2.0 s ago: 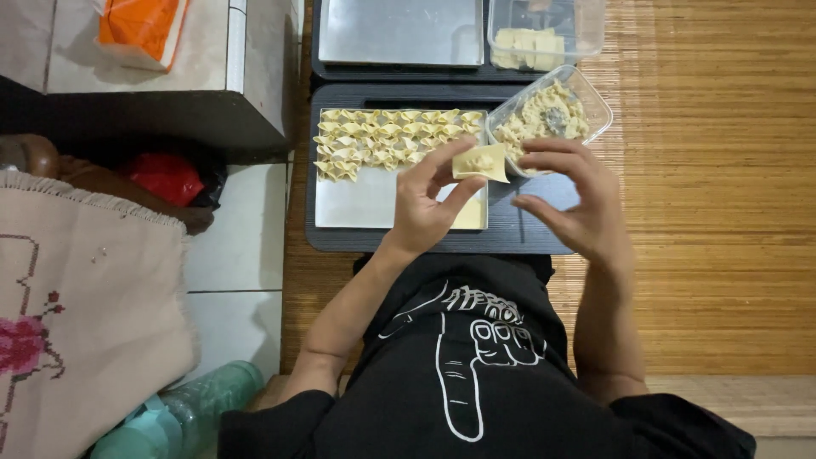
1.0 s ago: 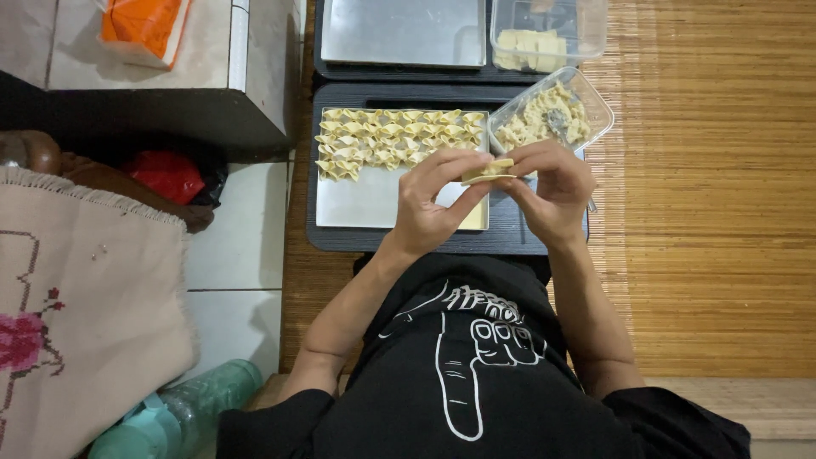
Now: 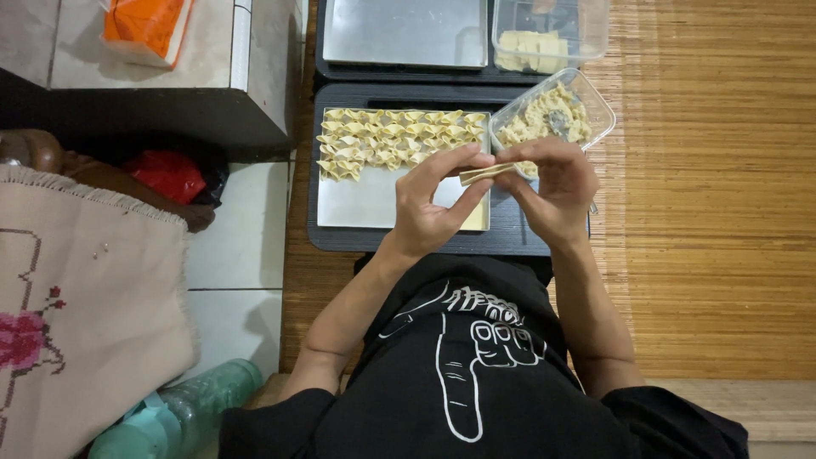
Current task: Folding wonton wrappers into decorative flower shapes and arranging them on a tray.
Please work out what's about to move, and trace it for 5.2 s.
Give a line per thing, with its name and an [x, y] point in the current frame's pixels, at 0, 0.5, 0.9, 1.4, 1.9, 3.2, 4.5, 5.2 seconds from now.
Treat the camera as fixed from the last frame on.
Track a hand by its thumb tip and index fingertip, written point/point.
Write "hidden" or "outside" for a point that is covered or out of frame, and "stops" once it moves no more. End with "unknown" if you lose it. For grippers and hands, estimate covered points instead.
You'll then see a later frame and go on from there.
yellow wonton wrapper with filling: [487, 172] [495, 161] [494, 146] [489, 146] [486, 146] [483, 160] [471, 142] [473, 140]
left hand: [495, 179]/[482, 141] [493, 175]/[487, 140] [490, 167]/[483, 134] [464, 151]/[462, 124] [463, 160]/[461, 120] [492, 178]/[478, 137] [468, 152]/[454, 136] [451, 144]/[443, 127]
right hand: [494, 174]/[523, 152] [501, 151]/[508, 142] [491, 159]/[500, 138] [507, 145]/[511, 138] [512, 147]/[523, 137] [495, 165]/[507, 158] [475, 169]/[479, 162] [508, 159]/[496, 152]

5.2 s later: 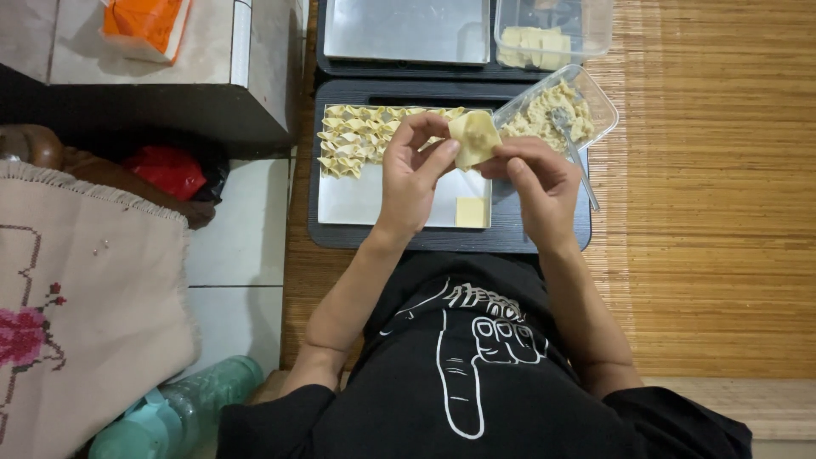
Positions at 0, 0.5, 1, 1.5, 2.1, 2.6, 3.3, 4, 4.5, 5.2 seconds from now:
yellow wonton wrapper with filling: [474, 138] [482, 147] [483, 149] [496, 146] [492, 161] [494, 163] [492, 165] [486, 164] [485, 163] [475, 151]
left hand: [453, 141]/[445, 125] [460, 146]/[460, 120] [462, 150]/[462, 120] [468, 159]/[470, 137] [477, 163]/[464, 128] [481, 166]/[462, 129] [481, 170]/[460, 133] [477, 170]/[457, 132] [476, 168]/[455, 132] [463, 150]/[447, 124]
right hand: [510, 157]/[498, 150] [482, 172]/[512, 118] [488, 180]/[510, 135] [511, 150]/[524, 129] [502, 171]/[508, 147] [482, 173]/[504, 135] [484, 164]/[508, 127] [481, 161]/[509, 124] [477, 168]/[509, 124] [482, 164]/[517, 148]

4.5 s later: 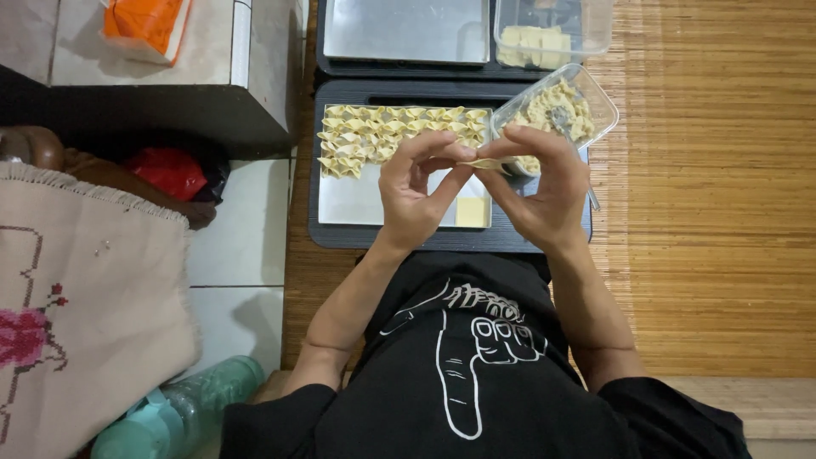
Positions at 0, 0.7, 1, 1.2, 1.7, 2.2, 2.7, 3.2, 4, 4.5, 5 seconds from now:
yellow wonton wrapper with filling: [485, 163] [475, 151] [476, 156] [474, 159] [481, 168] [481, 154] [479, 154] [484, 154] [496, 160] [497, 167] [518, 143]
left hand: [476, 168]/[455, 132] [463, 150]/[447, 124] [475, 160]/[460, 128] [484, 169]/[464, 127] [490, 182]/[469, 130] [488, 166]/[472, 118] [482, 160]/[461, 114] [482, 162]/[458, 118] [497, 167]/[474, 123] [502, 172]/[476, 129] [512, 186]/[497, 130]
right hand: [477, 168]/[509, 123] [482, 164]/[517, 148] [485, 170]/[505, 168] [481, 177]/[500, 169] [493, 172]/[506, 165] [495, 157]/[509, 153] [504, 162]/[497, 161] [500, 159]/[514, 146] [490, 177]/[506, 154] [493, 179]/[505, 163] [517, 143]/[522, 131]

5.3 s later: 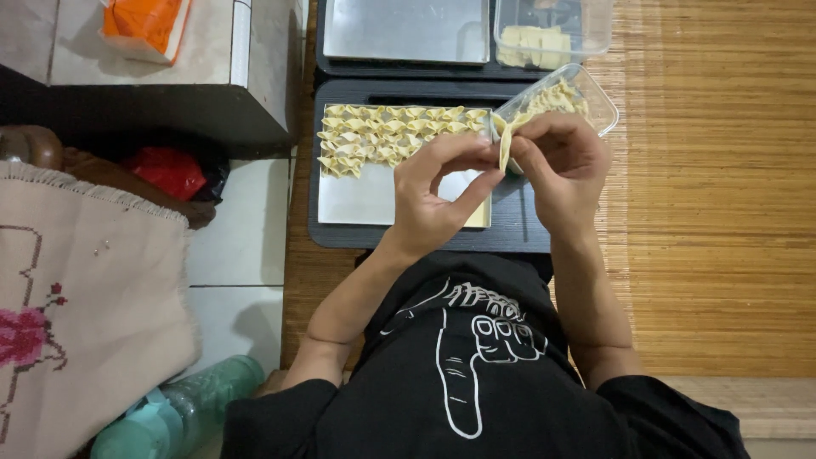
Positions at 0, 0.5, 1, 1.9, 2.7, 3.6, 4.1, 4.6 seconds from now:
yellow wonton wrapper with filling: [507, 135] [494, 135] [492, 135] [497, 136] [492, 142] [510, 172] [508, 188] [512, 195]
left hand: [505, 173]/[492, 135] [495, 162]/[486, 134] [499, 158]/[485, 139] [464, 144]/[464, 110] [469, 148]/[485, 132] [506, 182]/[503, 161] [505, 195]/[502, 174] [505, 197]/[504, 179]
right hand: [512, 140]/[526, 130] [500, 148]/[503, 144] [505, 144]/[504, 140] [518, 133]/[516, 136] [546, 133]/[521, 121] [537, 164]/[528, 148] [523, 189]/[518, 165] [530, 197]/[526, 177]

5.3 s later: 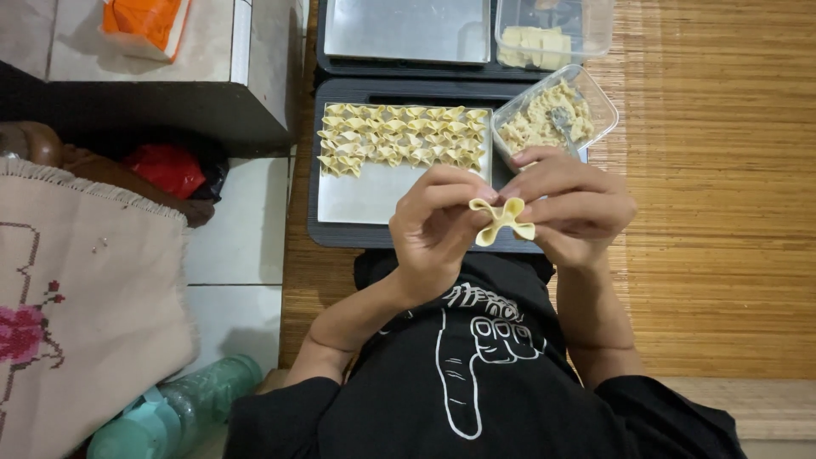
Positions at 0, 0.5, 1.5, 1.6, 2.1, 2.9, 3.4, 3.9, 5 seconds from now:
yellow wonton wrapper with filling: [502, 219] [508, 227] [487, 183] [490, 182] [519, 167] [521, 171] [518, 169] [516, 164] [523, 185]
left hand: [492, 212]/[491, 196] [505, 230]/[501, 198] [516, 189]/[494, 148] [515, 180]/[492, 141] [508, 182]/[507, 148] [514, 186]/[509, 164] [504, 165]/[510, 144] [501, 164]/[502, 147] [519, 192]/[514, 179]
right hand: [513, 234]/[517, 223] [524, 223]/[522, 204] [517, 194]/[508, 169] [504, 195]/[504, 160] [522, 171]/[519, 154] [526, 164]/[521, 152] [527, 152]/[542, 144] [511, 172]/[526, 154] [530, 188]/[526, 172]

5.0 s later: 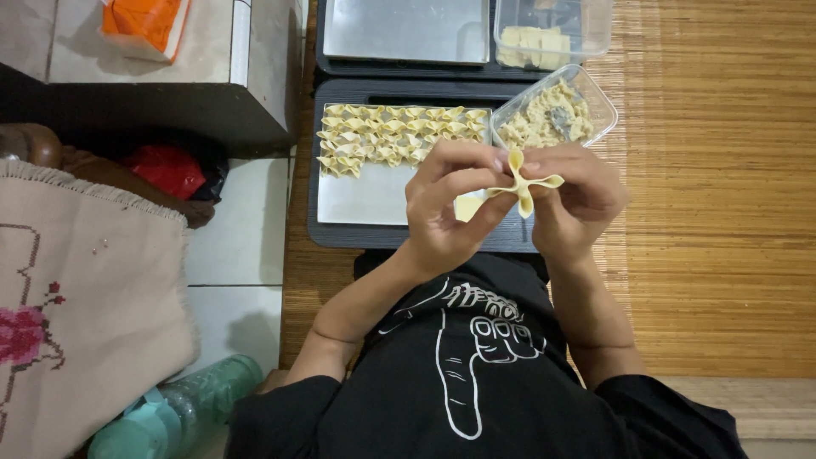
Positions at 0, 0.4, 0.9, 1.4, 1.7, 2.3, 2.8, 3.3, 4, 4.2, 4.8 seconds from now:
yellow wonton wrapper with filling: [522, 185] [518, 184] [512, 166] [513, 178] [514, 183] [512, 170] [517, 188] [499, 167] [506, 175] [507, 175] [487, 171]
left hand: [517, 191]/[511, 178] [512, 189]/[506, 177] [514, 181]/[506, 164] [511, 176]/[504, 159] [511, 185]/[507, 171] [505, 176]/[494, 168] [516, 190]/[484, 170] [499, 174]/[462, 167] [506, 181]/[479, 151] [503, 179]/[477, 152] [481, 173]/[460, 150]
right hand: [528, 188]/[524, 172] [527, 187]/[531, 163] [519, 174]/[527, 158] [516, 184]/[518, 164] [525, 181]/[518, 169] [507, 175]/[521, 160] [513, 198]/[521, 176] [505, 197]/[533, 152] [502, 180]/[513, 165] [504, 181]/[513, 166] [485, 181]/[490, 166]

